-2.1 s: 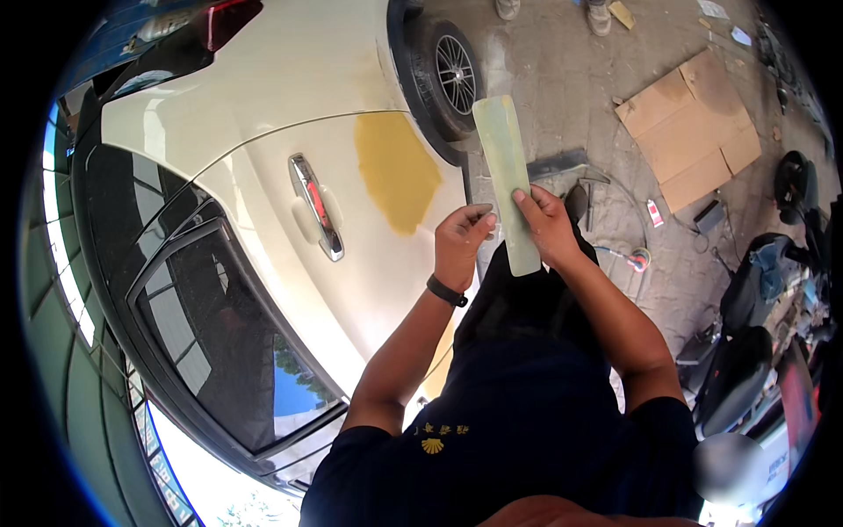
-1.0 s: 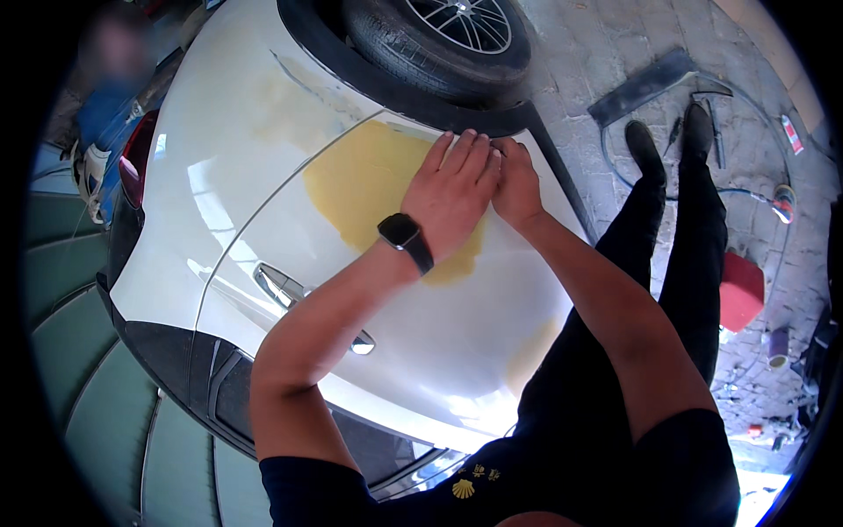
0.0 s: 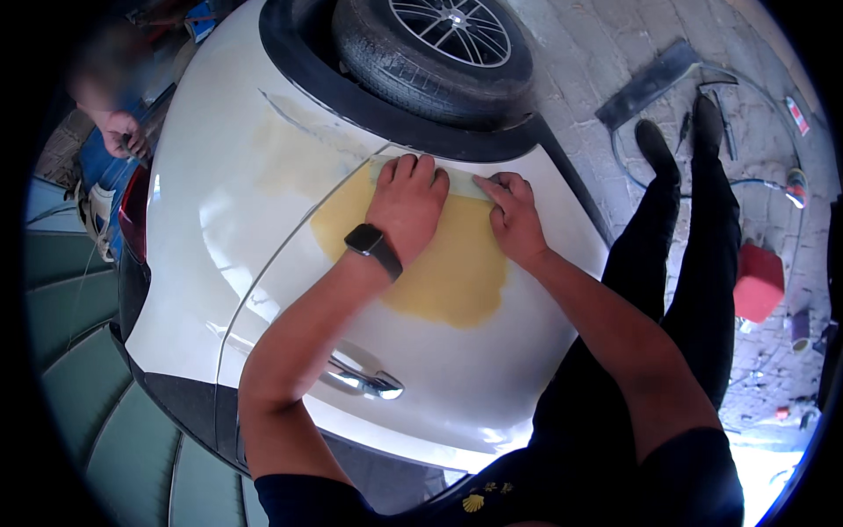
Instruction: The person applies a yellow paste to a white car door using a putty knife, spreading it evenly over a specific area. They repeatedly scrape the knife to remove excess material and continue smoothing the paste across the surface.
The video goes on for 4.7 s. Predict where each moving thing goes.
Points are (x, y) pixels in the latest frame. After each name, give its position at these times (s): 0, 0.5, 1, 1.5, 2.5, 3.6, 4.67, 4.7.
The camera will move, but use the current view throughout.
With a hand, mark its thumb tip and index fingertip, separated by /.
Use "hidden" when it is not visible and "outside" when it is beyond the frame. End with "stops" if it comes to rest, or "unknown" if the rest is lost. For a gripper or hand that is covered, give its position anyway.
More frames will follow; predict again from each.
long pale green plastic spreader: (448, 179) (451, 184) (448, 184) (447, 181) (442, 195) (365, 304) (469, 173) (468, 173)
left hand: (431, 201)/(440, 175) (428, 203)/(440, 178) (429, 204)/(438, 177) (423, 201)/(435, 176) (409, 209)/(426, 185) (314, 299)/(349, 289) (430, 181)/(449, 175) (429, 180)/(448, 175)
right hand: (501, 211)/(479, 182) (503, 212)/(485, 186) (504, 214)/(480, 186) (504, 212)/(480, 183) (493, 228)/(471, 198) (419, 343)/(395, 317) (524, 199)/(502, 186) (522, 199)/(500, 186)

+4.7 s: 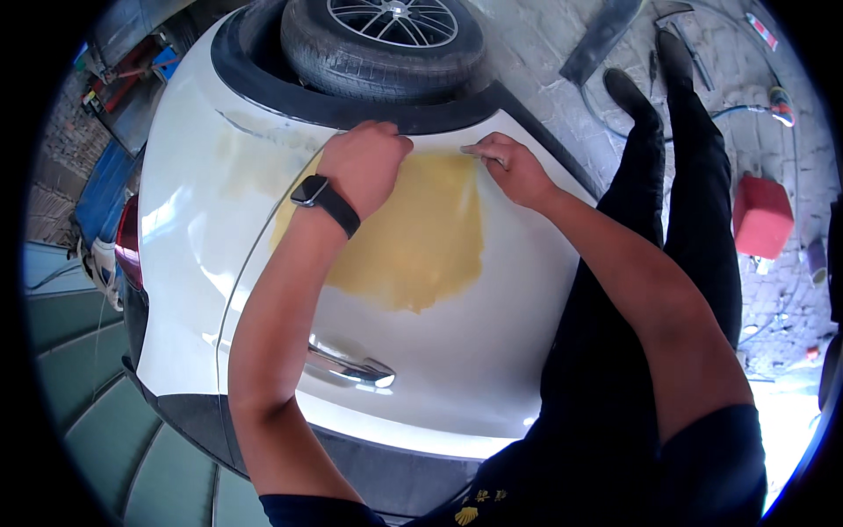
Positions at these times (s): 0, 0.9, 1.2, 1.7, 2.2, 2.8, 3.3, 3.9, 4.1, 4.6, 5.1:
long pale green plastic spreader: (424, 144) (423, 151) (417, 151) (408, 157) (408, 164) (377, 251) (352, 294) (460, 142) (451, 130) (574, 71) (484, 107)
left hand: (382, 156)/(401, 147) (404, 172)/(404, 153) (391, 172)/(393, 149) (383, 180)/(390, 150) (376, 186)/(389, 158) (335, 258)/(358, 240) (308, 294)/(330, 278) (411, 129)/(430, 123) (392, 70)/(389, 41) (702, 367)/(719, 340) (395, 423)/(374, 401)
right hand: (489, 160)/(463, 151) (477, 168)/(450, 152) (476, 169)/(447, 150) (470, 173)/(440, 152) (470, 188)/(443, 167) (441, 284)/(416, 259) (422, 327)/(394, 306) (525, 157)/(505, 147) (531, 151)/(518, 141) (581, 128)/(573, 115) (512, 135)/(506, 132)

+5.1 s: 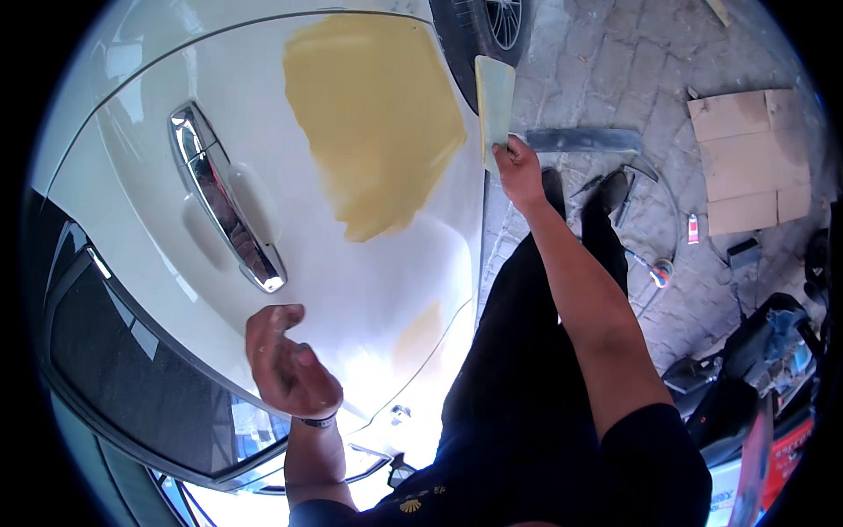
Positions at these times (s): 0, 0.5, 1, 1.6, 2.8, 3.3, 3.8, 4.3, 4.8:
long pale green plastic spreader: (495, 112) (461, 86) (470, 123) (429, 145) (464, 151) (453, 115) (384, 183) (408, 229) (448, 95)
left hand: (299, 349)/(280, 307) (522, 182)/(537, 159) (458, 110)/(452, 105) (409, 149)/(412, 144) (444, 147)/(452, 146) (434, 102)/(439, 105) (365, 208)/(382, 190) (390, 250)/(408, 229) (429, 80)/(443, 76)
right hand: (495, 146)/(490, 140) (474, 136)/(477, 119) (469, 132)/(463, 111) (442, 173)/(436, 146) (474, 180)/(468, 160) (463, 146)/(457, 127) (420, 218)/(415, 190) (434, 248)/(424, 227) (460, 132)/(454, 112)

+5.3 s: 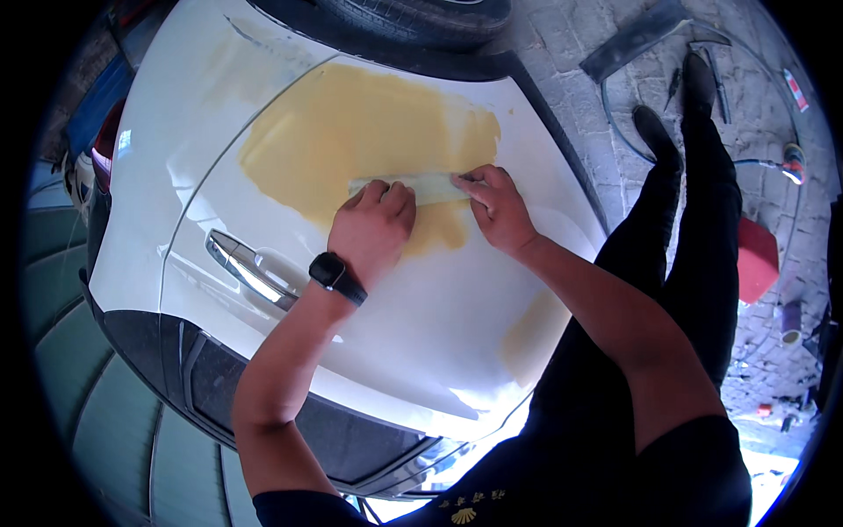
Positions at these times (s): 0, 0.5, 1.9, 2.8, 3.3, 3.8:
long pale green plastic spreader: (415, 188) (433, 240) (466, 275) (431, 119) (305, 128) (430, 108)
left hand: (394, 220)/(406, 193) (405, 268)/(417, 241) (439, 315)/(450, 289) (377, 363)/(343, 344) (300, 268)/(254, 239) (574, 328)/(582, 270)
right hand: (476, 197)/(454, 180) (492, 245)/(467, 227) (505, 266)/(483, 256) (475, 156)/(461, 139) (371, 85)/(327, 92) (433, 120)/(428, 104)

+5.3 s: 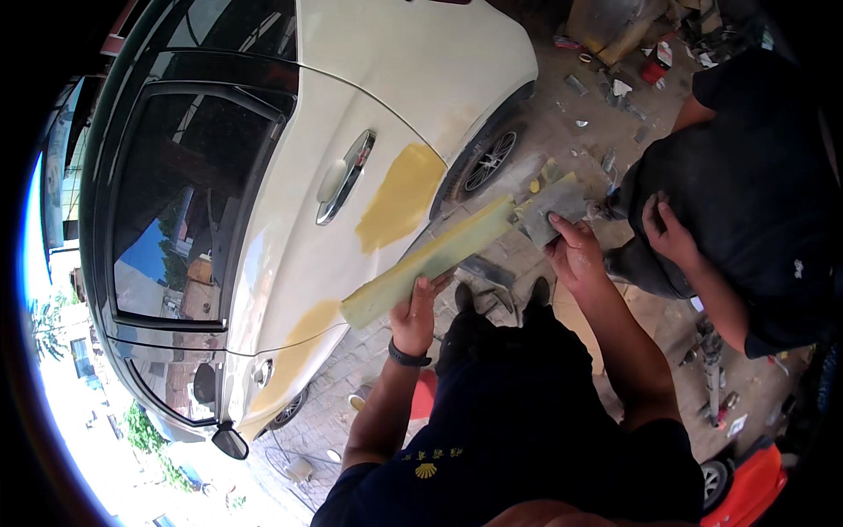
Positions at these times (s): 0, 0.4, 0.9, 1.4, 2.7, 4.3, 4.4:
long pale green plastic spreader: (428, 261) (354, 288) (450, 257) (573, 246) (765, 301) hidden hidden
metal putty knife: (553, 211) (484, 231) (430, 287) (627, 306) (559, 257) (472, 230) (473, 233)
metal scraper blade with a blob of yellow paste: (533, 194) (460, 218) (393, 305) (598, 309) (521, 250) (424, 263) (428, 263)
left hand: (422, 279)/(424, 256) (418, 288)/(423, 277) (431, 277)/(450, 265) (572, 256)/(576, 244) (500, 306)/(512, 293) (379, 250)/(393, 237) (386, 251)/(400, 238)
right hand: (554, 214)/(550, 207) (480, 236)/(476, 229) (430, 307)/(420, 295) (630, 317)/(621, 289) (563, 267)/(556, 251) (473, 246)/(470, 235) (483, 242)/(480, 232)

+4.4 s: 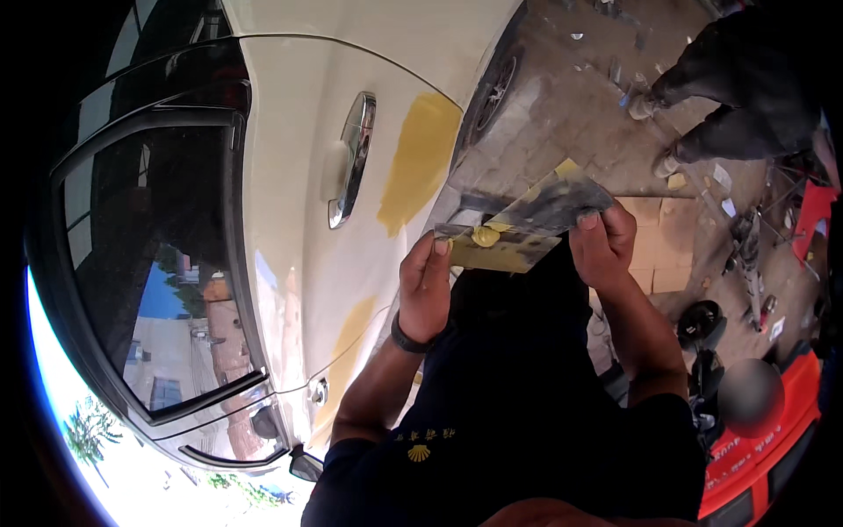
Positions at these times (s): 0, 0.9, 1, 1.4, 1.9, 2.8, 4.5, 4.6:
metal putty knife: (553, 203) (510, 174) (488, 150) (428, 101) (411, 215) (387, 232) (435, 260) (434, 250)
metal scraper blade with a blob of yellow paste: (494, 246) (469, 257) (461, 266) (438, 288) (414, 279) (413, 296) (401, 299) (400, 300)
left hand: (436, 246)/(448, 224) (418, 267)/(431, 246) (411, 284)/(423, 262) (392, 306)/(402, 293) (373, 294)/(382, 275) (369, 308)/(376, 284) (373, 308)/(372, 293) (371, 310)/(370, 294)
right hand: (571, 214)/(561, 200) (521, 165)/(518, 155) (494, 149)/(491, 137) (434, 114)/(427, 95) (421, 224)/(407, 210) (392, 250)/(377, 236) (444, 257)/(433, 253) (441, 247)/(433, 242)

